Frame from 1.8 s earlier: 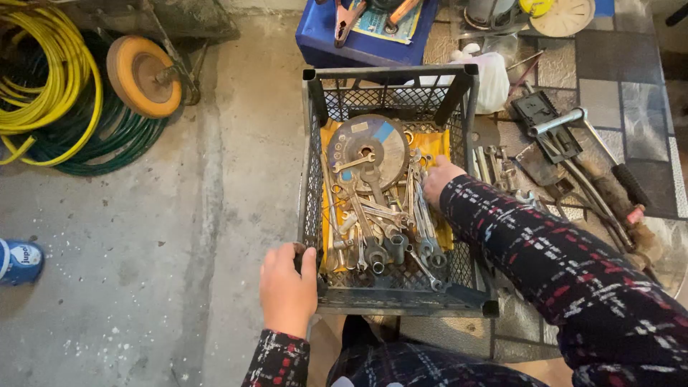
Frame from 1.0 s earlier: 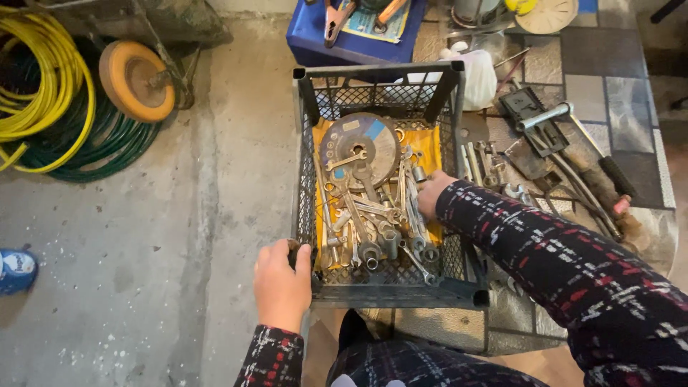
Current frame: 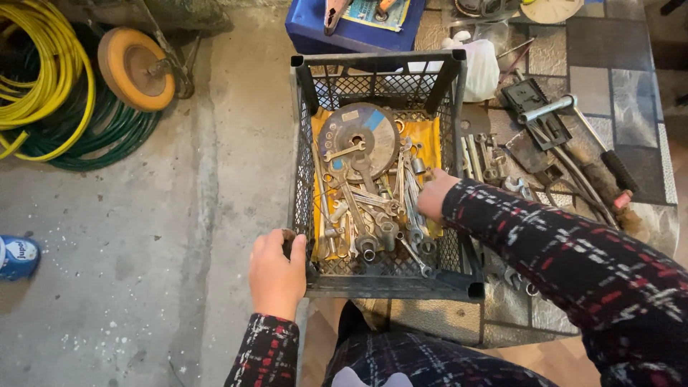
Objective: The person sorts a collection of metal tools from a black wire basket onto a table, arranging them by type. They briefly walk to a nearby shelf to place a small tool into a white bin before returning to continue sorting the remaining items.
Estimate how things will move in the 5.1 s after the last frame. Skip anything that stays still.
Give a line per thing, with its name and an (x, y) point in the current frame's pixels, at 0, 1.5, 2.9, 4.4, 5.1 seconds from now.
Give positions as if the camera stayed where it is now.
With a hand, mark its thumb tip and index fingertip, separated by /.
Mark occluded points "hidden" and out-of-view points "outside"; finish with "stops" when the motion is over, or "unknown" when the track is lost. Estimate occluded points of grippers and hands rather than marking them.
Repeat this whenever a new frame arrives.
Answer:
thin metal rod tool: hidden (543, 136) (552, 122) outside outside
left hand: (300, 237)/(292, 241) (293, 237)/(285, 237) (293, 238)/(284, 237) outside outside
right hand: (436, 206)/(434, 216) (568, 101)/(567, 100) (571, 104)/(577, 95) outside outside

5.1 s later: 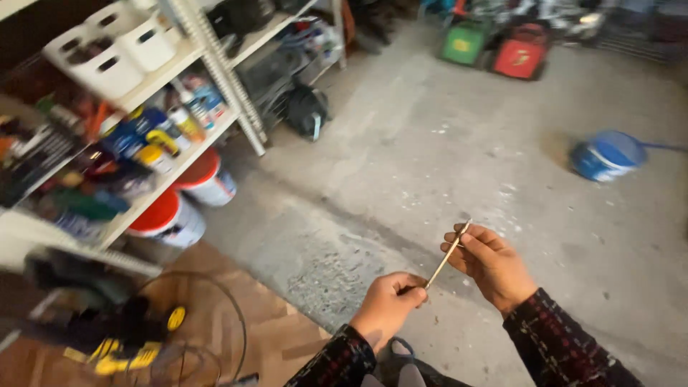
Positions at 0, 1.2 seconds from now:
left hand: (421, 292)/(428, 293) (176, 107)/(176, 111)
right hand: (463, 238)/(456, 234) (264, 97)/(270, 107)

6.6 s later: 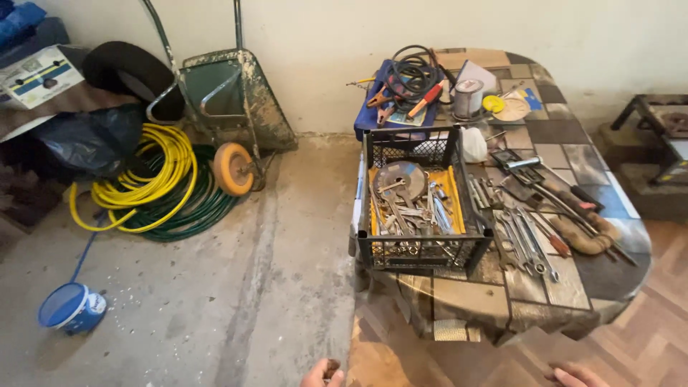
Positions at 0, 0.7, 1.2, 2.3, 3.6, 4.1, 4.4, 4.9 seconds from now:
round grinding disc: (399, 181) (399, 181) (399, 181) (401, 159) (573, 140) (569, 167) stops
left hand: (340, 370)/(338, 366) (368, 211)/(367, 215) (385, 206)/(378, 213) (384, 211)/(380, 210) unknown

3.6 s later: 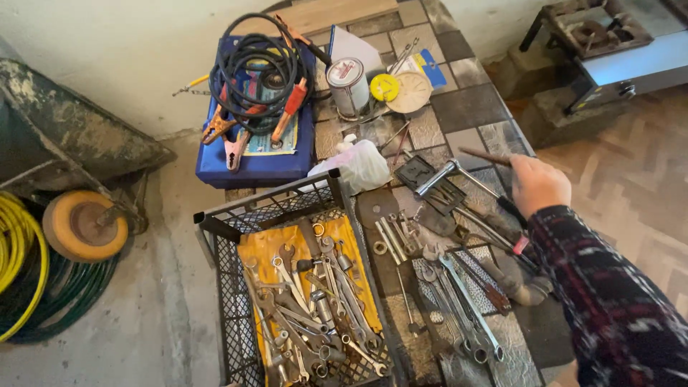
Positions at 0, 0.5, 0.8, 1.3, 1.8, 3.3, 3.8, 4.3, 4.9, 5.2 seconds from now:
round grinding disc: (489, 157) (487, 169) stops
long file with wooden handle: (316, 256) (316, 256) (316, 256) (316, 256) (316, 256) (309, 267) (447, 216) (510, 240) (487, 236) (509, 244)
right hand: (518, 174)/(512, 159) (478, 195)/(481, 184) (476, 202)/(478, 186) (451, 202)/(456, 182) (343, 249)/(338, 236) (302, 234)/(307, 198) (540, 219)/(554, 217) (579, 285)/(578, 284) (541, 273)/(540, 274) (560, 278)/(555, 276)

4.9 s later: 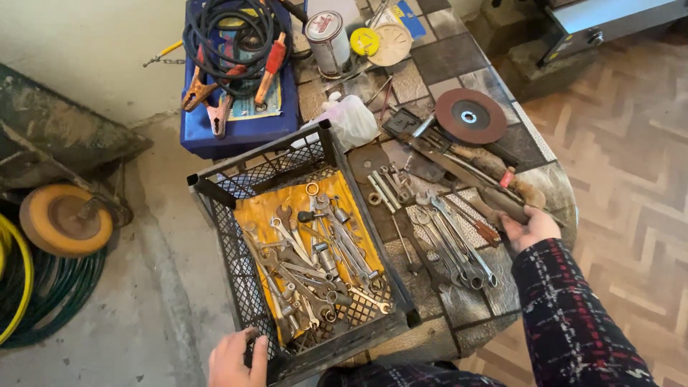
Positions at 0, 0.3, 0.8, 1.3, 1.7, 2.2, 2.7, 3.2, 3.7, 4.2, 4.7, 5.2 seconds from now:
long file with wooden handle: (475, 182) (496, 187) (504, 185) (489, 181) stops
stubby black screwdriver: (307, 216) (307, 216) (307, 216) (307, 216) (307, 216) (314, 203) (323, 187) (329, 265) (279, 315) (272, 316) stops
slim yellow screwdriver: (311, 242) (311, 242) (311, 242) (311, 242) (311, 242) (311, 242) (311, 242) (311, 242) (311, 242) (312, 235) (312, 226) (312, 215)
left hand: (263, 339)/(257, 332) (261, 340)/(256, 334) (262, 343)/(256, 336) (259, 345)/(257, 337) (258, 348)/(255, 341) (258, 345)/(253, 340) (258, 347)/(255, 343) (284, 323)/(293, 304) (265, 315)/(274, 305) (257, 318)/(264, 304) (258, 318)/(266, 303) (258, 316)/(265, 311)
right hand: (527, 208)/(526, 210) (544, 212)/(540, 212) (549, 207)/(546, 203) (463, 183)/(472, 174) (296, 213)/(297, 211) (290, 225)/(298, 219) (320, 189)/(318, 177) (332, 279)/(330, 261) (305, 267)/(306, 253) (288, 243)/(296, 239) (297, 234)/(300, 228) (322, 210)/(322, 200)

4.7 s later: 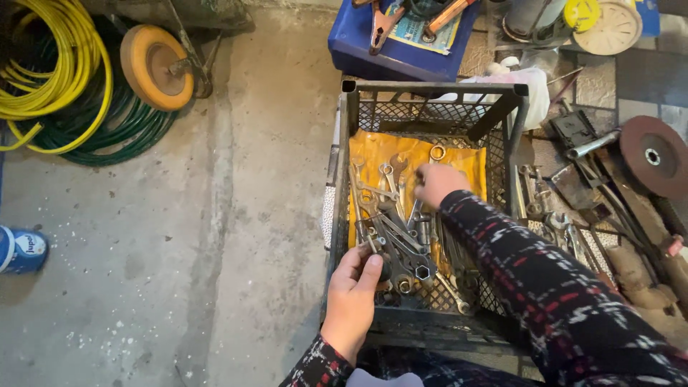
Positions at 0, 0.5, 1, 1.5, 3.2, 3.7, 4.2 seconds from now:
stubby black screwdriver: (381, 262) (380, 262) (397, 260) (362, 278) outside outside outside
slim yellow screwdriver: (453, 190) (474, 181) (409, 246) (369, 267) outside outside outside
left hand: (375, 257)/(381, 245) (374, 255)/(378, 253) (396, 259)/(393, 247) (358, 269)/(359, 258) outside outside outside
right hand: (418, 189)/(420, 183) (499, 181)/(498, 169) (431, 262)/(439, 252) (386, 295)/(387, 275) unknown

